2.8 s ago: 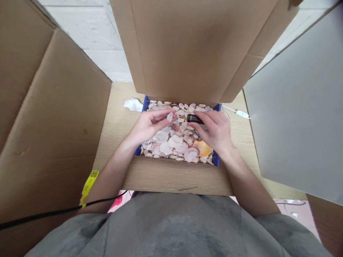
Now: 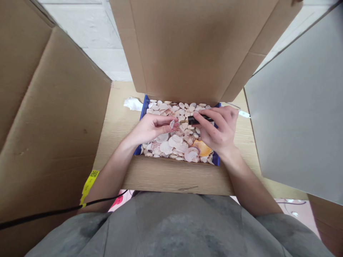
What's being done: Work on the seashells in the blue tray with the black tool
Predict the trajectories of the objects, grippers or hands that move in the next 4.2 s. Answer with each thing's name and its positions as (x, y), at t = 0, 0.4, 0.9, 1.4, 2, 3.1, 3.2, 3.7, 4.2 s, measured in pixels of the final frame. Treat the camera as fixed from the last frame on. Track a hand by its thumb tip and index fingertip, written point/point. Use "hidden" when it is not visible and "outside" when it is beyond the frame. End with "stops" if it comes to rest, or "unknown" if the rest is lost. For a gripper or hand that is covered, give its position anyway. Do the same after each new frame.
black hand drill tool: (197, 120) (197, 121) (197, 121) (196, 122) (196, 121) (191, 124) stops
right hand: (201, 123)/(192, 115) (193, 125)/(193, 116) (197, 123)/(193, 115) (191, 126)/(192, 117) (195, 125)/(193, 116) (188, 131)/(189, 118) stops

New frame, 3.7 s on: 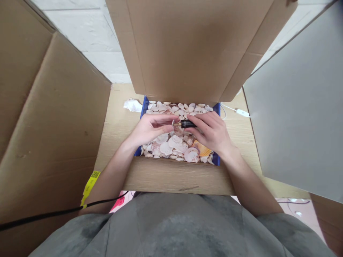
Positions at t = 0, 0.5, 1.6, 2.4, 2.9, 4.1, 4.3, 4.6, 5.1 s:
black hand drill tool: (190, 124) (190, 124) (195, 118) (196, 120) (196, 121) (193, 122) (190, 125) (192, 121) (200, 115)
small white seashell: (173, 124) (173, 124) (168, 117) (171, 125) (170, 125) (173, 126) (173, 127) (172, 123) (166, 115)
left hand: (176, 129)/(179, 118) (177, 130)/(180, 118) (170, 118)/(174, 110) (175, 127)/(178, 118) (174, 127)/(177, 117) (176, 130)/(179, 122) (177, 132)/(178, 122) (176, 127)/(177, 117) (170, 118)/(166, 114)
right hand: (188, 131)/(188, 118) (189, 130)/(188, 117) (192, 125)/(193, 113) (198, 122)/(194, 116) (191, 125)/(192, 116) (193, 126)/(190, 117) (187, 131)/(187, 119) (188, 128)/(190, 116) (194, 120)/(197, 109)

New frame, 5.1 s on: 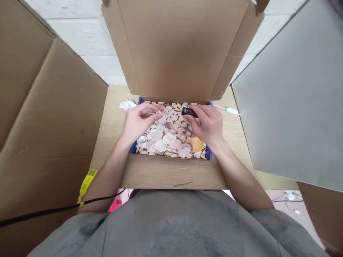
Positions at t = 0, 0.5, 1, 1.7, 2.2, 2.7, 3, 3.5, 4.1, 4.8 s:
black hand drill tool: (191, 113) (195, 110) (198, 107) (195, 109) (194, 110) (193, 111) (192, 111) (191, 112) (187, 115) (186, 115)
pinkish-white seashell: hidden hidden hidden hidden hidden hidden (156, 104) (152, 110) (156, 112) (161, 116)
left hand: (163, 115)/(159, 112) (175, 121)/(174, 122) (167, 109)/(173, 109) (158, 117)/(161, 112) (159, 117)/(160, 115) (159, 117)/(162, 113) (154, 112)/(158, 108) (156, 114)/(154, 102) (162, 117)/(161, 107) (162, 118)/(165, 110)
right hand: (186, 117)/(188, 107) (190, 111)/(192, 105) (193, 109)/(194, 104) (191, 110)/(191, 105) (189, 111)/(190, 106) (187, 112)/(188, 107) (187, 113)/(188, 107) (186, 114)/(187, 108) (182, 120)/(183, 112) (181, 120)/(183, 112)

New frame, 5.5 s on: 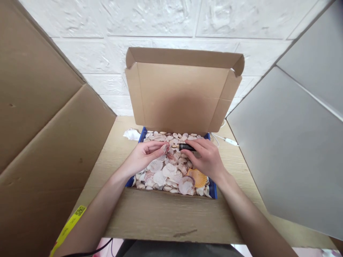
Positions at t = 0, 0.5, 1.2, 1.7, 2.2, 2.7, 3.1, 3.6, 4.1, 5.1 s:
black hand drill tool: (188, 147) (188, 148) (188, 147) (188, 148) (188, 148) (187, 149) (187, 150) (186, 150) (186, 153) (185, 154)
pinkish-white seashell: (166, 149) (166, 149) (165, 153) (165, 152) (165, 153) (164, 152) (165, 154) (166, 155) stops
left hand: (166, 151)/(172, 145) (167, 152)/(170, 147) (168, 157)/(170, 150) (168, 158)/(169, 152) (169, 159)/(168, 152) (170, 157)/(168, 149) (171, 161)/(169, 152) (170, 163)/(174, 152) stops
right hand: (183, 152)/(185, 143) (183, 153)/(185, 144) (187, 152)/(184, 144) (183, 154)/(184, 141) (187, 153)/(184, 144) (183, 155)/(185, 145) (184, 155)/(183, 145) (184, 155)/(184, 146) (181, 160)/(181, 146) (184, 158)/(183, 150)

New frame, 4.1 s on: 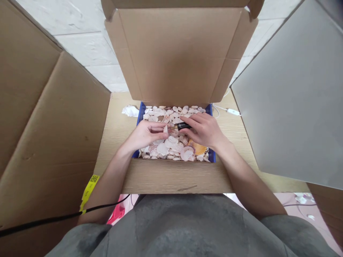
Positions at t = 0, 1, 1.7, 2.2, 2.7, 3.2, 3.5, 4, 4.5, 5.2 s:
pinkish-white seashell: (166, 130) (166, 130) (165, 130) (166, 129) (166, 127) (159, 119) (160, 119) (161, 122) (166, 130) (164, 125)
left hand: (170, 136)/(172, 125) (171, 137)/(172, 126) (170, 136)/(172, 123) (171, 136)/(171, 123) (170, 133)/(171, 120) (164, 122)/(163, 111) (163, 123)/(164, 112) (165, 125)/(167, 116) (169, 134)/(172, 125) (167, 127)/(168, 119)
right hand: (181, 132)/(180, 119) (184, 130)/(183, 123) (184, 129)/(180, 120) (180, 132)/(180, 124) (181, 131)/(182, 122) (183, 126)/(185, 117) (183, 126)/(185, 117) (182, 128)/(183, 118) (187, 125)/(181, 119) (185, 126)/(184, 115)

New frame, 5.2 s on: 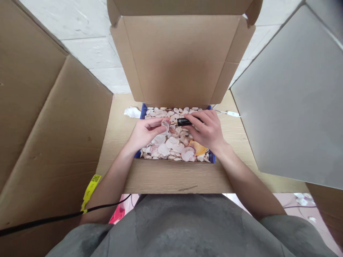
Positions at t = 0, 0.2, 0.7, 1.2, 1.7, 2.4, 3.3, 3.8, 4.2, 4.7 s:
left hand: (168, 128)/(169, 120) (167, 125)/(168, 118) (167, 125)/(168, 120) (167, 127)/(170, 121) (168, 130)/(171, 124) (170, 133)/(173, 127) (169, 132)/(172, 130) (170, 133)/(173, 129) (170, 133)/(173, 131) (172, 134)/(174, 136)

